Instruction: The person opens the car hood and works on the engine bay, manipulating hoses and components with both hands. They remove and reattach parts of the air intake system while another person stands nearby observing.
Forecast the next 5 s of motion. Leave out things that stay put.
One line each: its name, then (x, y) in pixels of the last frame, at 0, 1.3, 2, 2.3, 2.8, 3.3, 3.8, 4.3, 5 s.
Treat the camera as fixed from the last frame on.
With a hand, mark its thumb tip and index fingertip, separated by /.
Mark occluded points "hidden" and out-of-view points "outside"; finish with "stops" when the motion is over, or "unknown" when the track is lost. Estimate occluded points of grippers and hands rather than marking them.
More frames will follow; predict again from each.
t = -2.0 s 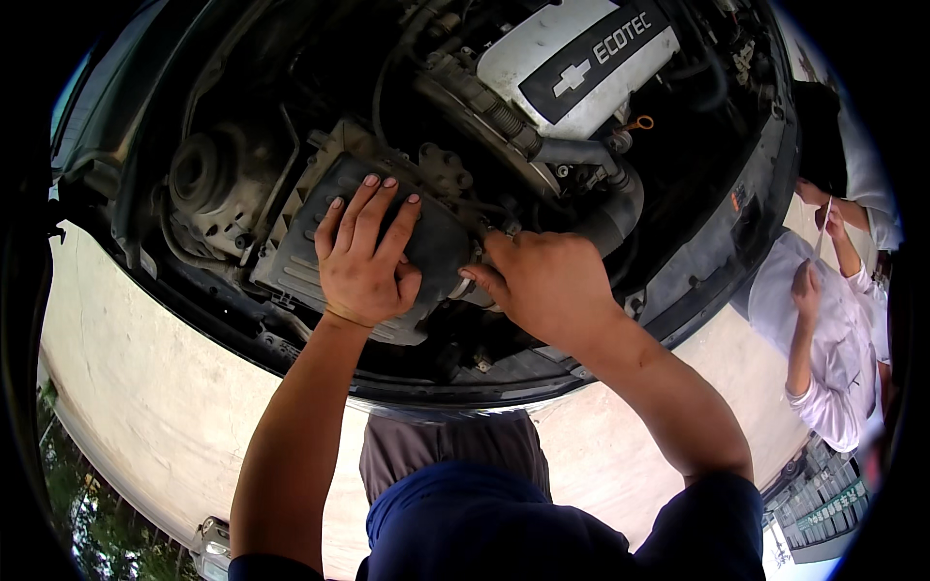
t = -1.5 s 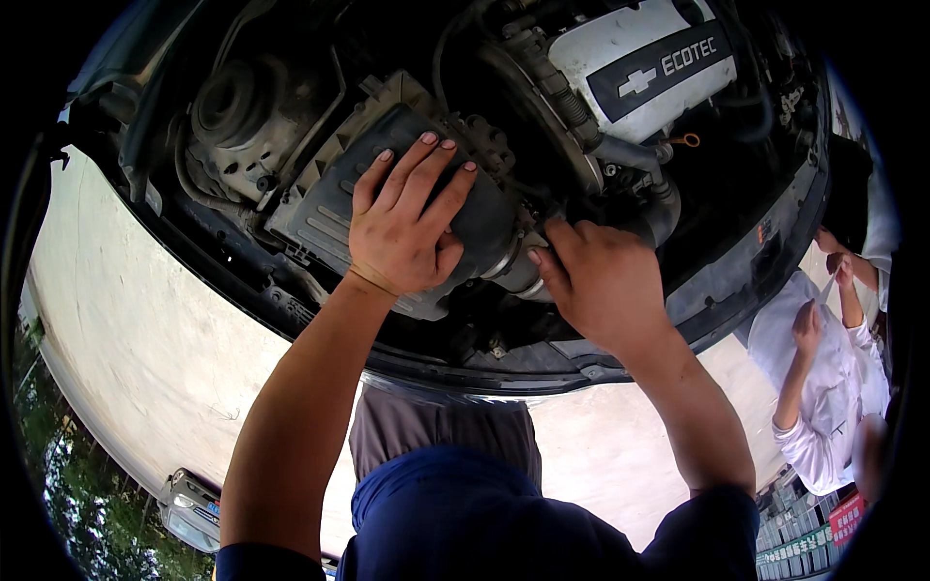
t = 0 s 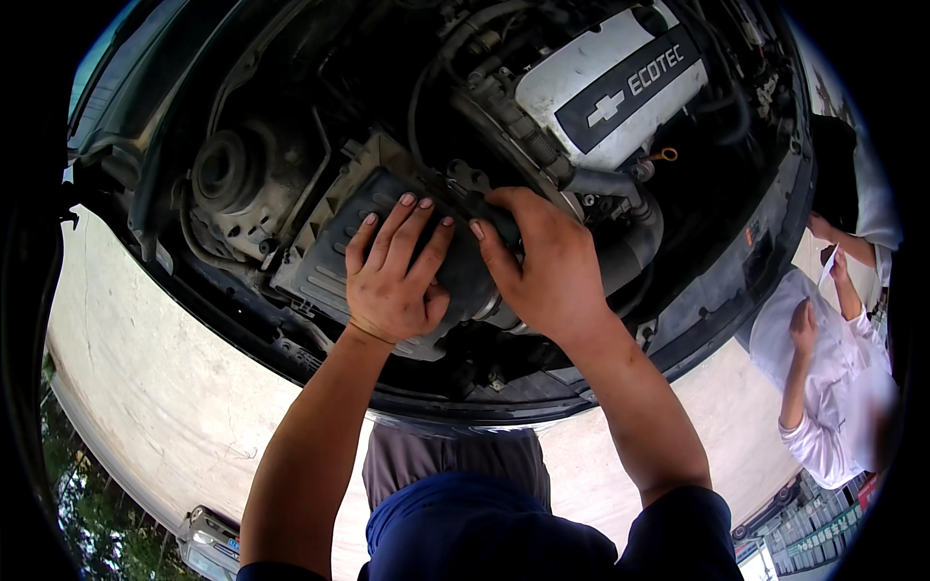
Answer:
black-handled socket screwdriver: (494, 218) (452, 180) (474, 204) (545, 202) (518, 215) (516, 211) (458, 178) (453, 180) (489, 206)
left hand: (430, 275)/(446, 220) (409, 275)/(397, 220) (428, 268)/(409, 207) (420, 273)/(431, 218) (427, 279)/(439, 225) (430, 277)/(440, 223) (429, 278)/(443, 222) (429, 281)/(446, 219) (436, 262)/(414, 211)
right hand: (483, 223)/(500, 200) (437, 176)/(445, 143) (465, 209)/(460, 191) (532, 199)/(528, 179) (510, 215)/(496, 196) (511, 203)/(501, 185) (459, 192)/(424, 174) (446, 176)/(424, 169) (473, 172)/(461, 145)

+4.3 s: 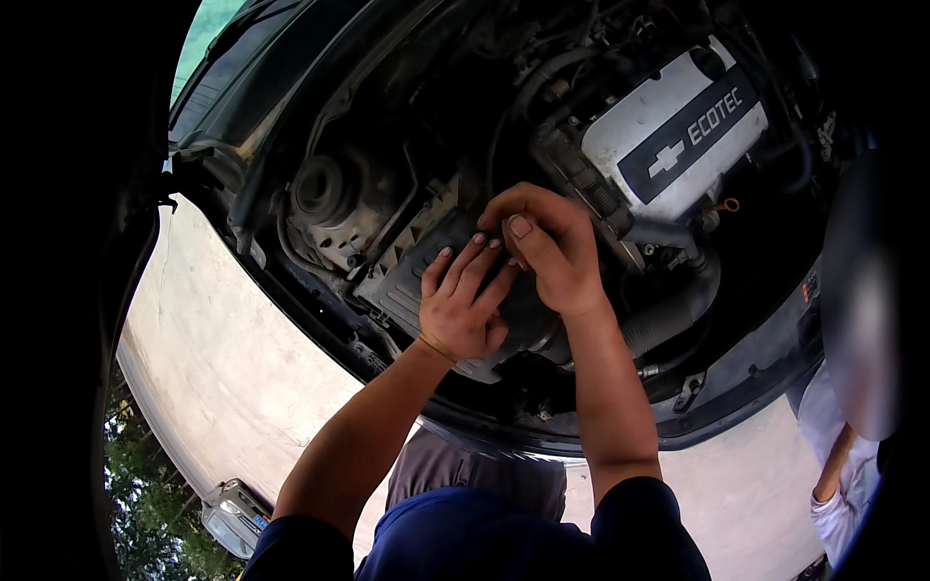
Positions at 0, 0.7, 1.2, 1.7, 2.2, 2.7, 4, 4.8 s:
black-handled socket screwdriver: (514, 227) (542, 252) (525, 218) (529, 231) (530, 232) (525, 240) hidden hidden
left hand: (494, 310)/(514, 257) (504, 294)/(487, 246) (494, 303)/(495, 257) (534, 165)/(572, 123) (520, 242)/(541, 160) (538, 257)/(549, 196) (492, 244)/(497, 211) (503, 246)/(502, 217)
right hand: (508, 223)/(491, 215) (530, 222)/(521, 197) (508, 211)/(507, 162) (574, 175)/(590, 122) (573, 176)/(576, 121) (561, 166)/(573, 104) (506, 266)/(503, 235) (518, 258)/(516, 221)

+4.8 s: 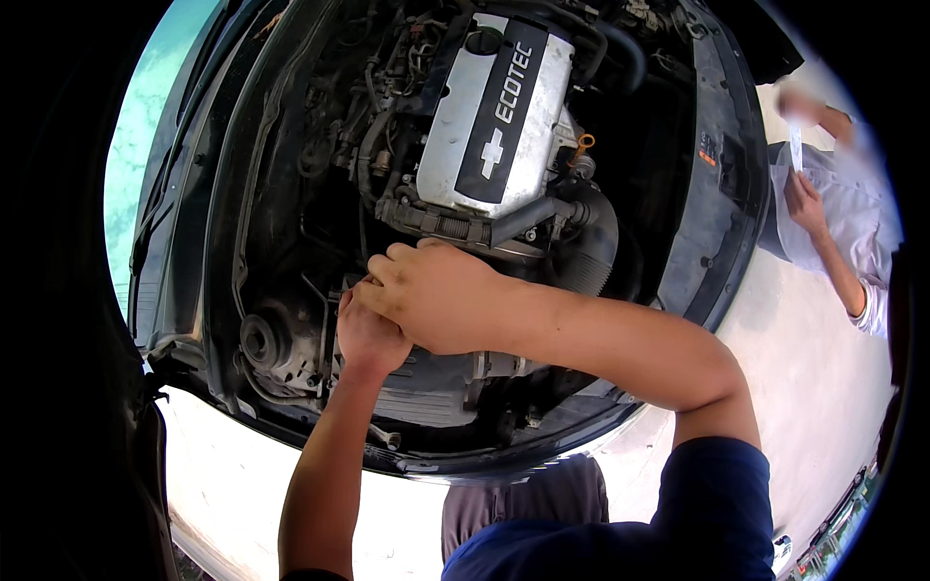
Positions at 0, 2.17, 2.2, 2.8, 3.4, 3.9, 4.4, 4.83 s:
left hand: (412, 310)/(400, 287) (347, 324)/(330, 310) (346, 327)/(328, 312) (352, 325)/(328, 308) (348, 315)/(336, 303) (342, 319)/(333, 310) (342, 324)/(333, 315) (344, 314)/(335, 306)
right hand: (403, 319)/(386, 294) (293, 371)/(278, 365) (288, 363)/(274, 349) (267, 361)/(257, 336) (263, 365)/(246, 354) (280, 382)/(280, 348) (334, 368)/(318, 358) (312, 352)/(316, 342)

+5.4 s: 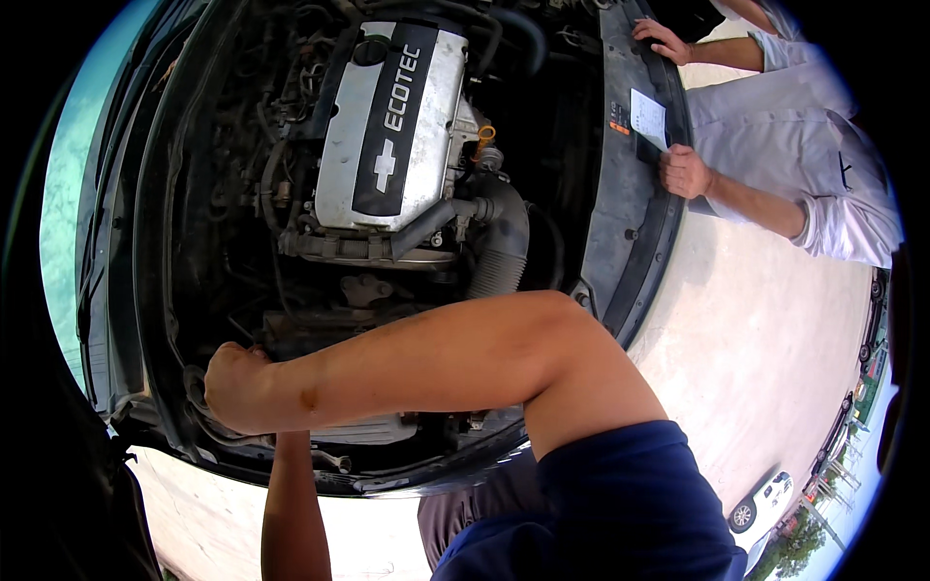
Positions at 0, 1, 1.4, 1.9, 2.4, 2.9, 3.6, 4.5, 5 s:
black-handled socket screwdriver: hidden hidden hidden (567, 292) (612, 281) (590, 268) (590, 268) hidden hidden
black plastic air filter box lid: (346, 349) (346, 349) (346, 349) (346, 349) (346, 349) (342, 385) (351, 392) (373, 403) (399, 444)
left hand: (263, 359)/(256, 353) (277, 355)/(271, 351) (277, 356)/(272, 353) (254, 350)/(257, 353) (265, 321)/(249, 335) (271, 326)/(267, 328) (276, 355)/(262, 341) (295, 366)/(264, 346) (303, 369)/(268, 367)
right hand: (254, 368)/(250, 361) (264, 391)/(260, 390) (252, 397)/(254, 400) (569, 309)/(575, 290) (602, 294)/(622, 285) (478, 335)/(460, 335) (494, 358)/(474, 349) (502, 356)/(476, 358) (524, 364)/(498, 376)

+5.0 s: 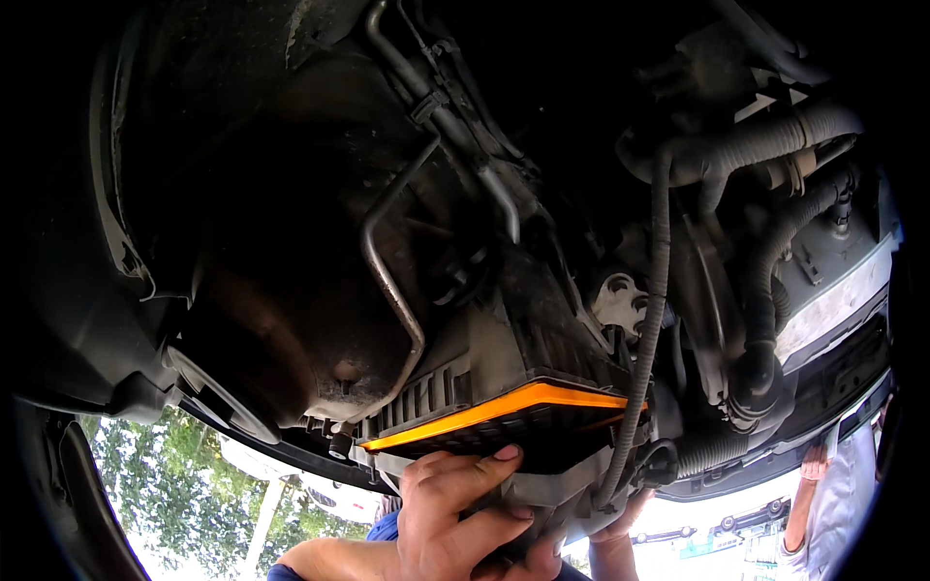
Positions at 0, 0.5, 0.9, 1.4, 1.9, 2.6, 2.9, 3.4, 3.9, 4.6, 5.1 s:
black-handled socket screwdriver: hidden hidden hidden (740, 462) (733, 491) (625, 576) outside outside hidden hidden hidden
black plastic air filter box lid: (516, 501) (515, 445) (527, 410) (508, 412) (508, 419) stops
left hand: (557, 531)/(495, 510) (524, 516)/(450, 472) (521, 459)/(440, 379) (447, 374)/(377, 289) (467, 378)/(401, 294) (475, 396)/(435, 333) (479, 409)/(443, 376) (494, 401)/(461, 383) (471, 415)/(464, 407) (501, 469)/(486, 433) (529, 503)/(496, 471)
right hand: (653, 486)/(619, 452) (653, 470)/(618, 429) (644, 446)/(603, 405) (715, 475)/(723, 466) (714, 502)/(733, 494) (631, 557)/(644, 579) (569, 568)/outside (557, 560)/(540, 580) (481, 554)/(456, 571) (470, 511)/(457, 519) (436, 497)/(437, 502)

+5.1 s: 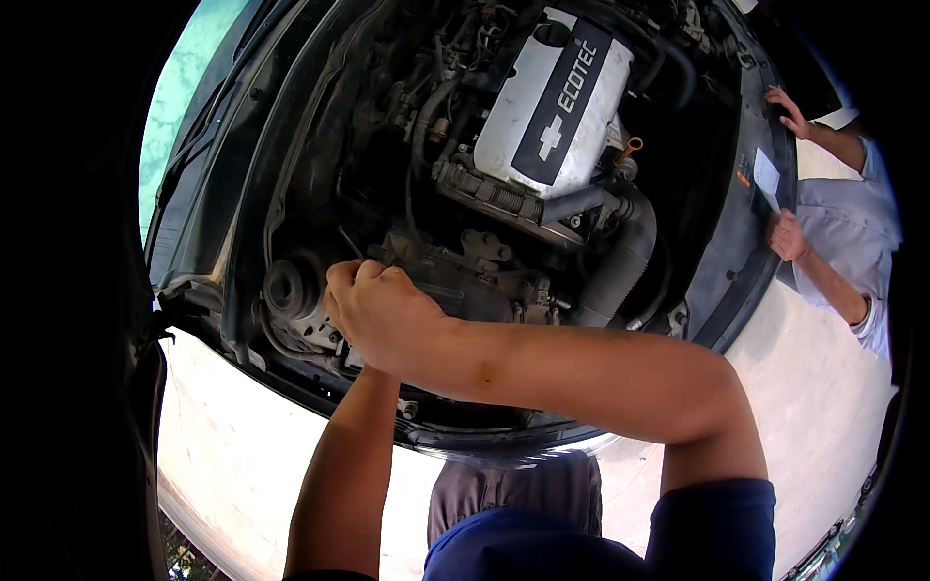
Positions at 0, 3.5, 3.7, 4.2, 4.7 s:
left hand: (391, 265)/(377, 261) (382, 243)/(366, 228) (379, 245)/(364, 232) stops

